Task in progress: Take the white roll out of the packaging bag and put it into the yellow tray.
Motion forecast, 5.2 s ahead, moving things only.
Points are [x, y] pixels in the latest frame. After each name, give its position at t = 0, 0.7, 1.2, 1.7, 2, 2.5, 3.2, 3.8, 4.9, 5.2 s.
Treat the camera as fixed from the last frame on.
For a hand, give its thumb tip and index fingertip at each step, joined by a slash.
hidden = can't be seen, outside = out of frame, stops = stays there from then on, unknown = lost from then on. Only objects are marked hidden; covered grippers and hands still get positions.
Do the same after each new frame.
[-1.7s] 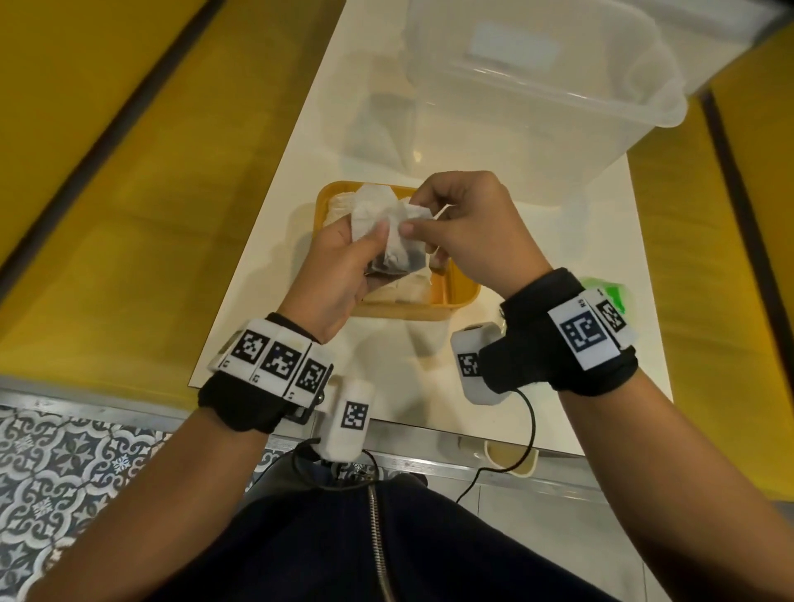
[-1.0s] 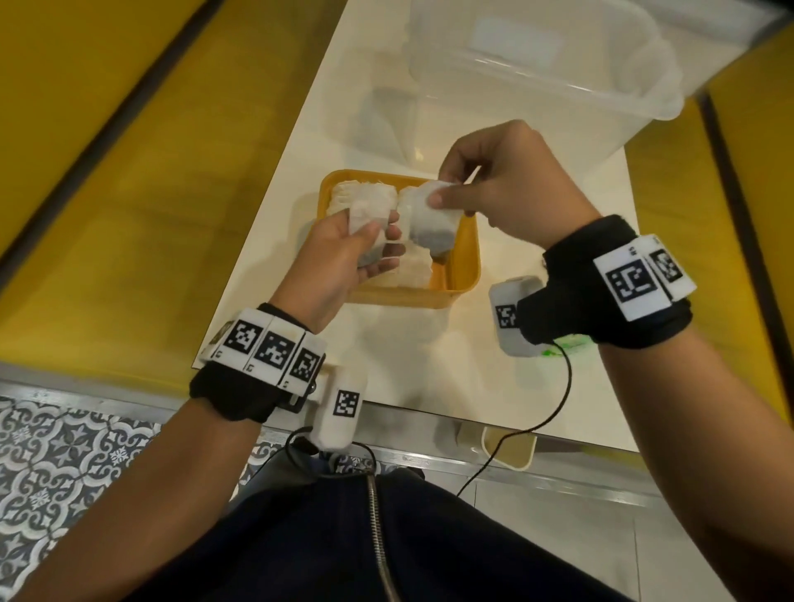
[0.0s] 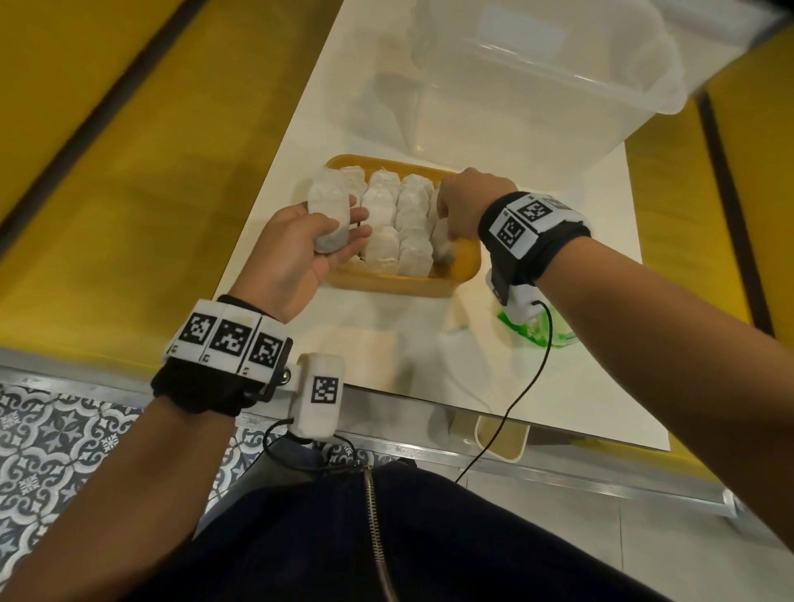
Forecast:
clear and green packaging bag: [536, 323] [536, 323] [536, 323] [536, 323] [536, 323] [536, 323] [536, 323] [536, 323] [574, 314] [567, 321]
white roll pouch: [329, 213] [368, 224] [397, 248] [387, 227] [438, 218] [443, 236] hidden hidden hidden hidden
left hand: [335, 222]/[356, 203] [392, 231]/[395, 216] [350, 208]/[381, 208] [405, 243]/[420, 221] [356, 215]/[334, 176] [361, 241]/[327, 193] [340, 252]/[327, 188] [342, 247]/[328, 188] [534, 313]/[554, 275] [534, 333]/[556, 286]
right hand: [451, 228]/[445, 216] [390, 210]/[403, 206] [404, 219]/[403, 218] [391, 223]/[391, 201] [450, 203]/[451, 200] [453, 246]/[451, 236] [434, 252]/[438, 232] [437, 213]/[437, 219] [615, 337]/[586, 317] [608, 328]/[588, 310]

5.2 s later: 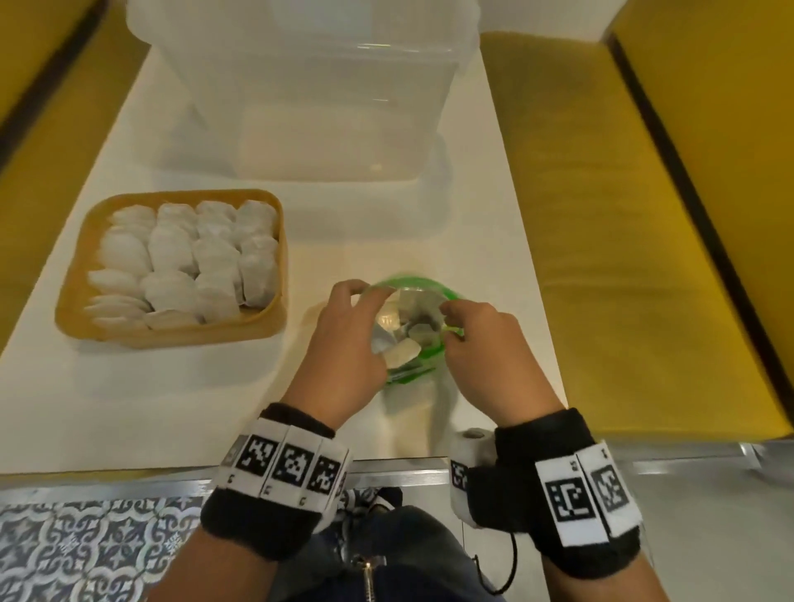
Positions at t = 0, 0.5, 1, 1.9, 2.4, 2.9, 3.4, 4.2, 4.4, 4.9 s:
clear and green packaging bag: [413, 328] [411, 332] [409, 338] [402, 358] [402, 358] [402, 358] [388, 332] [353, 355] [353, 355] [406, 333]
bunch of white roll pouches: hidden hidden [416, 326] [341, 284] [302, 331] [337, 336] [278, 339] [276, 298] [269, 291] [333, 349]
left hand: [379, 351]/[395, 289] [394, 360]/[399, 304] [384, 358]/[387, 298] [373, 256]/[371, 248] [314, 284]/[313, 289] [338, 276]/[353, 278] [291, 317]/[281, 291] [292, 284]/[290, 259] [288, 288]/[280, 261] [345, 360]/[356, 336]
right hand: [456, 326]/[438, 308] [425, 348]/[417, 351] [414, 342]/[431, 326] [414, 284]/[402, 267] [422, 319]/[421, 315] [358, 299]/[363, 291] [387, 314]/[410, 316] [312, 283]/[328, 279] [412, 309]/[399, 310] [355, 355]/[355, 346]

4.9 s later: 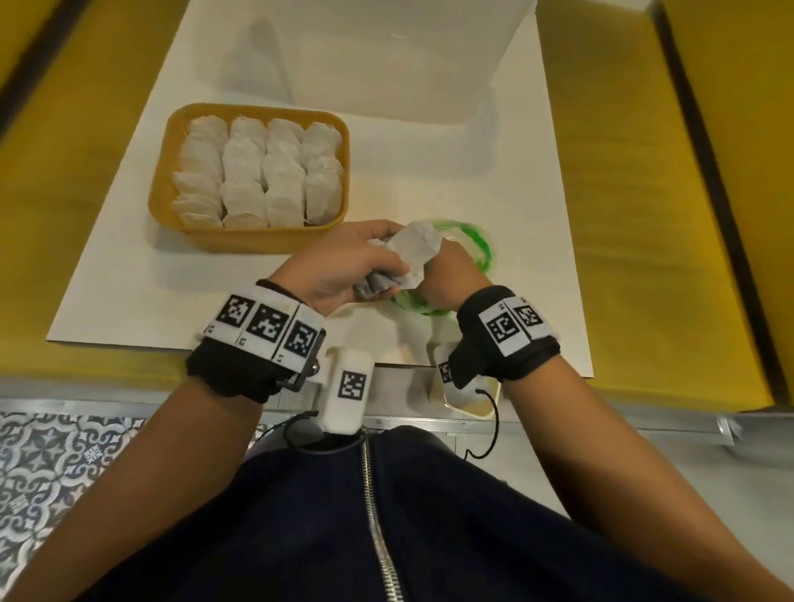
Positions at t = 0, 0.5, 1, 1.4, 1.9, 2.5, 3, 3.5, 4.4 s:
clear and green packaging bag: [449, 263] [421, 264] stops
bunch of white roll pouches: [397, 258] [396, 236] [377, 209] [306, 178] [265, 183] [255, 194] [244, 200] [136, 171] [117, 199]
white roll pouch: hidden hidden hidden hidden hidden hidden [235, 169] [265, 131] [300, 185]
left hand: [406, 269]/[419, 248] [407, 242]/[416, 222] [370, 145]/[408, 182] [320, 166]/[323, 151] [277, 172]/[275, 147] [266, 194]/[268, 158] [235, 166]/[259, 168] [122, 143]/[135, 161] [98, 169]/[118, 186]
right hand: [402, 277]/[401, 271] [449, 232]/[474, 246] [392, 201]/[414, 202] [333, 198]/[337, 152] [322, 151]/[300, 148] [274, 151]/[264, 121] [270, 168]/[254, 147] [293, 105]/[297, 112] [303, 191]/[311, 180]

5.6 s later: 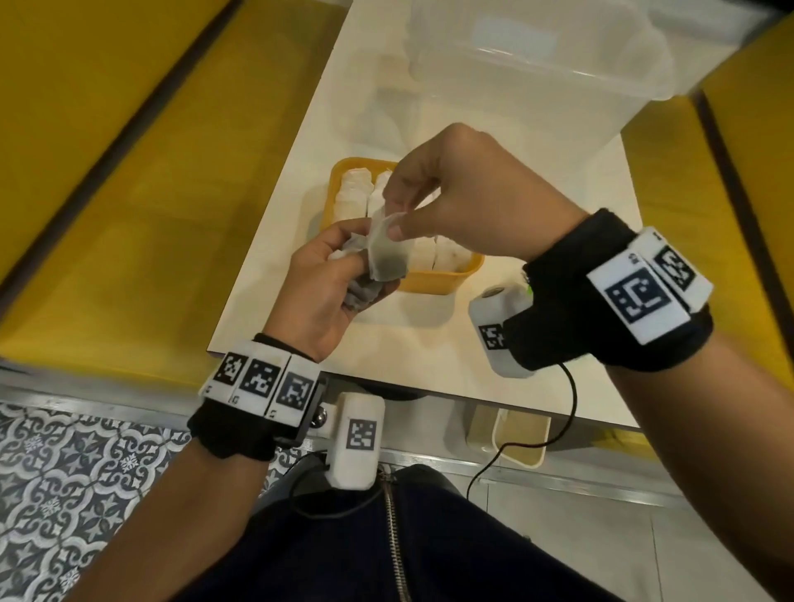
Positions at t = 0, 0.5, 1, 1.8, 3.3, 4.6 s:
bunch of white roll pouches: [360, 271] [292, 241] [288, 245] [303, 243] [307, 242] [300, 240]
white roll pouch: [388, 246] [425, 181] [413, 256] [433, 268] [417, 256] [416, 257]
left hand: [375, 254]/[384, 228] [295, 210]/[297, 200] [292, 216]/[291, 206] [342, 249]/[322, 216] [345, 250]/[325, 217] [304, 237]/[311, 207]
right hand: [388, 226]/[393, 216] [434, 163]/[422, 161] [412, 251]/[399, 245] [433, 259]/[404, 280] [426, 231]/[420, 230] [404, 257]/[430, 233]

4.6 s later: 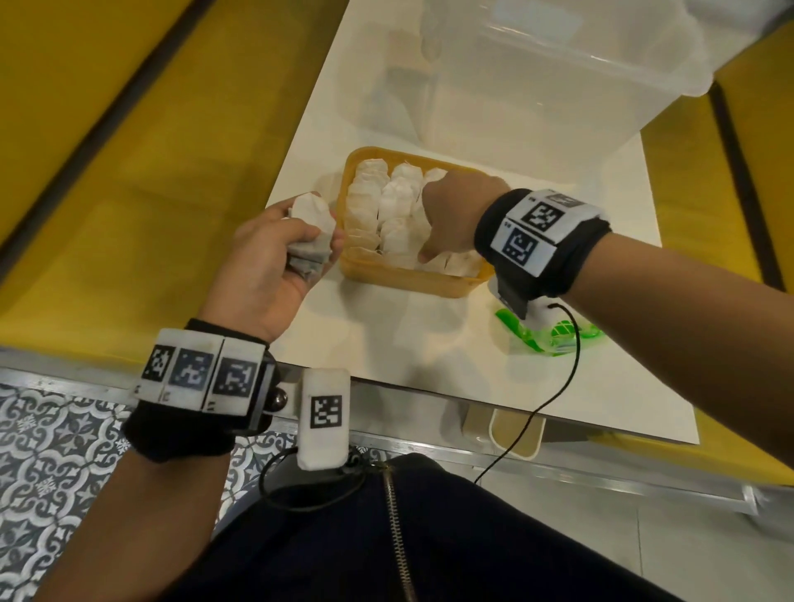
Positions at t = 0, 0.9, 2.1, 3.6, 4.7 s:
bunch of white roll pouches: [309, 236] [412, 261] [400, 238] [406, 242] [379, 230]
white roll pouch: hidden hidden [454, 264] [461, 245] [478, 210]
left hand: [313, 233]/[322, 201] [424, 241]/[437, 220] [436, 234]/[419, 209] [450, 247]/[444, 223] [407, 197]/[404, 180]
right hand: [416, 255]/[445, 230] [429, 234]/[428, 225] [455, 262]/[460, 258] [472, 242]/[476, 243] [484, 194]/[477, 180]

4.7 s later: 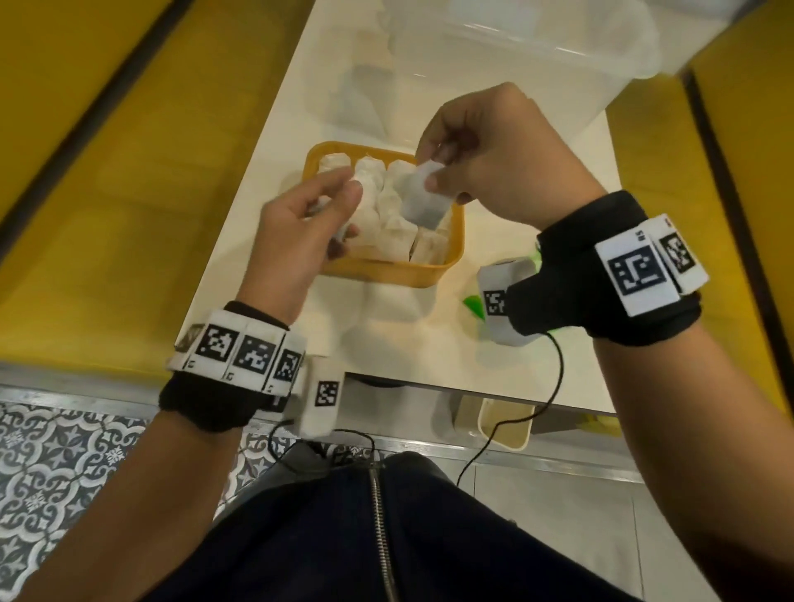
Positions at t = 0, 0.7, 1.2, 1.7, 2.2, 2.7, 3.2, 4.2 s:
bunch of white roll pouches: [333, 220] [365, 213] [281, 205] [285, 219] [295, 235] [297, 238] [291, 234] [338, 215]
white roll pouch: [427, 195] [405, 193] [427, 237] [423, 270] [441, 269] [443, 242] [435, 257] hidden
left hand: [355, 185]/[355, 170] [416, 211]/[404, 218] [321, 199]/[294, 168] [322, 220]/[293, 188] [322, 235]/[311, 217] [326, 235]/[314, 221] [321, 232]/[307, 215] [347, 207]/[372, 195]
right hand: [431, 179]/[423, 166] [419, 191]/[417, 186] [438, 231]/[425, 227] [431, 275]/[423, 271] [439, 263]/[436, 262] [449, 225]/[445, 223] [445, 239]/[444, 235] [382, 185]/[375, 185]

